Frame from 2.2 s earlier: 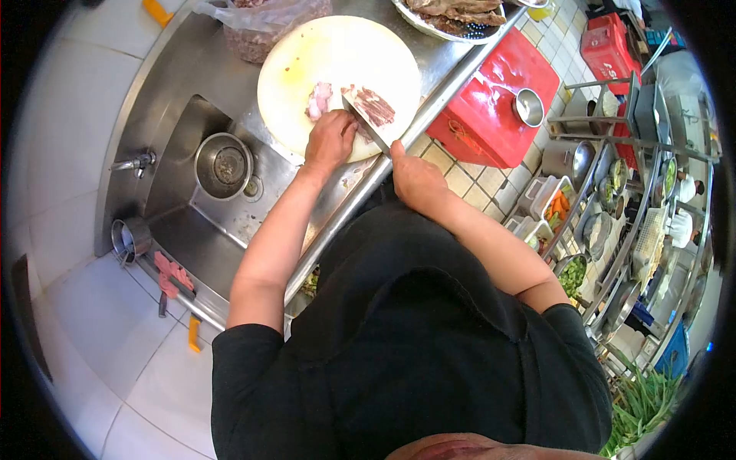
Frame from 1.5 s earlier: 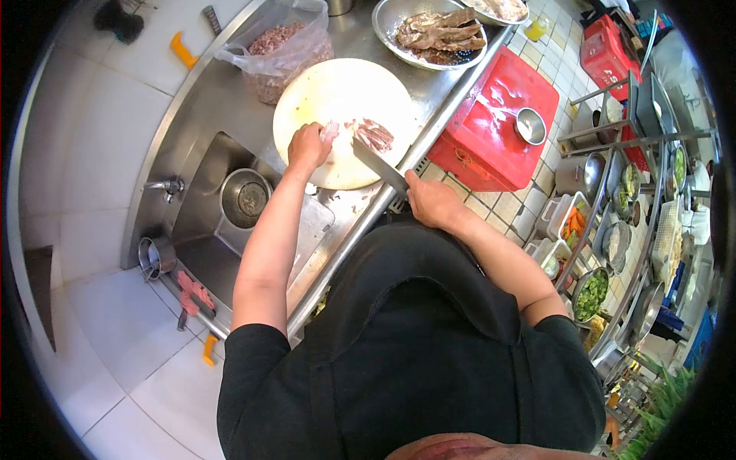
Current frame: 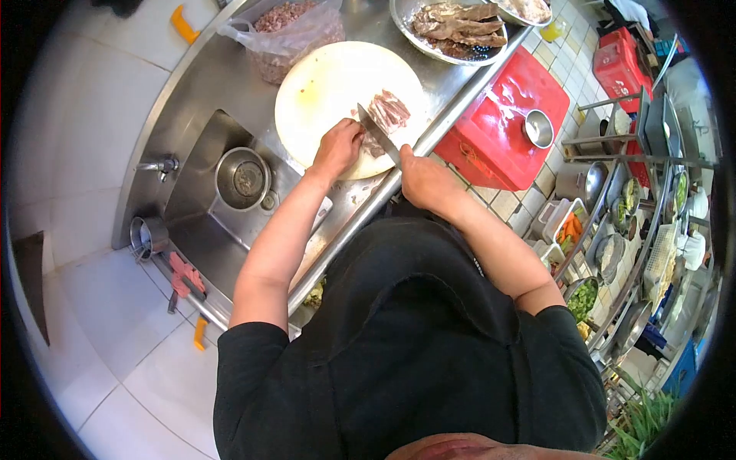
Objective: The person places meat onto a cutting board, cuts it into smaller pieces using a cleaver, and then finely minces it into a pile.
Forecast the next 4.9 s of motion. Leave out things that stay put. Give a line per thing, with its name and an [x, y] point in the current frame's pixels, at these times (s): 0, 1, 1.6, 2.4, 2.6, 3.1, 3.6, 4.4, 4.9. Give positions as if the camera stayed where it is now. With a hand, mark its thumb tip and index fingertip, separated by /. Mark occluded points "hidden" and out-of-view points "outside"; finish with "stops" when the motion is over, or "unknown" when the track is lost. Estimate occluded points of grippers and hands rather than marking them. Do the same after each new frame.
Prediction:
steel cleaver: [381, 136] [374, 125] [376, 139] [372, 138] [370, 127] [372, 142] [387, 131] [469, 173] [470, 179]
pile of cut meat strips: [389, 112] [389, 112] [389, 112] [389, 112] [389, 112] [389, 112] [389, 112] [392, 119] [396, 129]
left hand: [361, 134]/[362, 129] [361, 131]/[362, 126] [360, 133]/[359, 128] [358, 136]/[357, 130] [357, 133]/[357, 127] [356, 136]/[355, 130] [363, 144]/[358, 132] [355, 107]/[365, 99] [366, 138]/[400, 109]
right hand: [411, 167]/[410, 158] [408, 152]/[406, 142] [405, 171]/[404, 163] [400, 169]/[399, 159] [401, 158]/[400, 147] [400, 174]/[400, 164] [411, 164]/[416, 154] [478, 205]/[485, 198] [478, 214]/[486, 208]

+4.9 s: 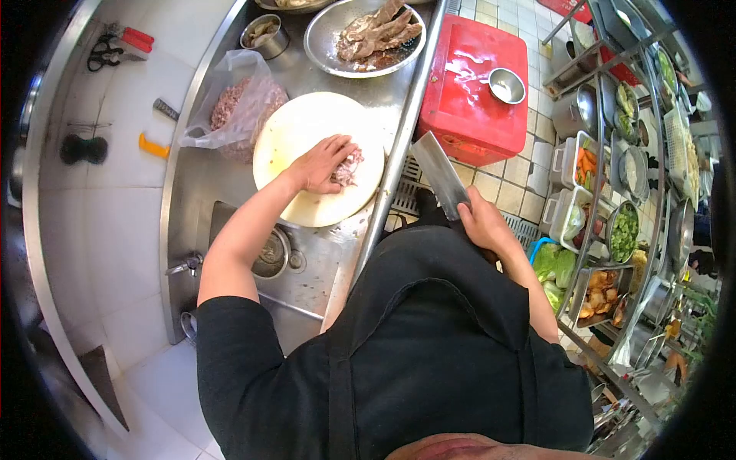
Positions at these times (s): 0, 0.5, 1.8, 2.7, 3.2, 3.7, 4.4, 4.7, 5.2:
steel cleaver: [440, 175] [411, 172] [374, 158] [352, 166] [338, 161] [348, 168] [339, 163] [348, 171] [331, 157]
pile of cut meat strips: [346, 167] [339, 176] [335, 183] [343, 175] stops
left hand: [338, 180]/[354, 141] [350, 179]/[318, 162] [309, 187]/[306, 183] [333, 169]/[332, 171] [333, 169]/[332, 172] [334, 173]/[330, 169] stops
right hand: [461, 204]/[468, 195] [440, 193]/[442, 183] [405, 176]/[400, 163] [395, 183]/[396, 177] [375, 171]/[375, 167] [393, 182]/[391, 176] [384, 175]/[379, 168] [392, 184]/[389, 177] [372, 167]/[365, 159]

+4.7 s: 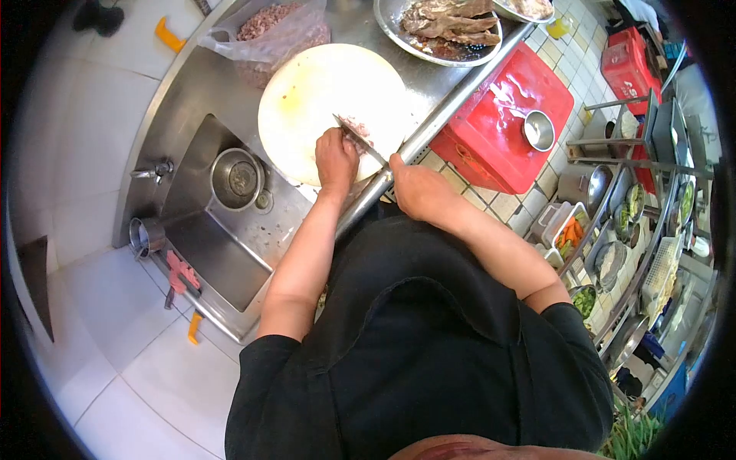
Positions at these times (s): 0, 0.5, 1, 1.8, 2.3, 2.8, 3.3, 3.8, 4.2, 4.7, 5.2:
steel cleaver: [365, 144] [353, 121] [359, 143] [363, 150] [347, 122] [401, 123] [443, 142] [368, 156] [359, 149] [353, 143] [358, 151]
left hand: [345, 138]/[343, 132] [344, 139]/[342, 133] [344, 140]/[341, 135] [343, 142]/[339, 137] [343, 143]/[339, 137] [385, 187]/[397, 173] [366, 128]/[366, 122] [340, 143]/[339, 139] stops
right hand: [405, 178]/[403, 169] [390, 151]/[387, 139] [399, 175]/[397, 168] [403, 182]/[399, 171] [387, 150]/[385, 141] [431, 158]/[436, 148] [459, 178]/[465, 170] [402, 191]/[406, 181] [398, 184]/[396, 176] [392, 171]/[388, 163] [400, 186]/[397, 174]

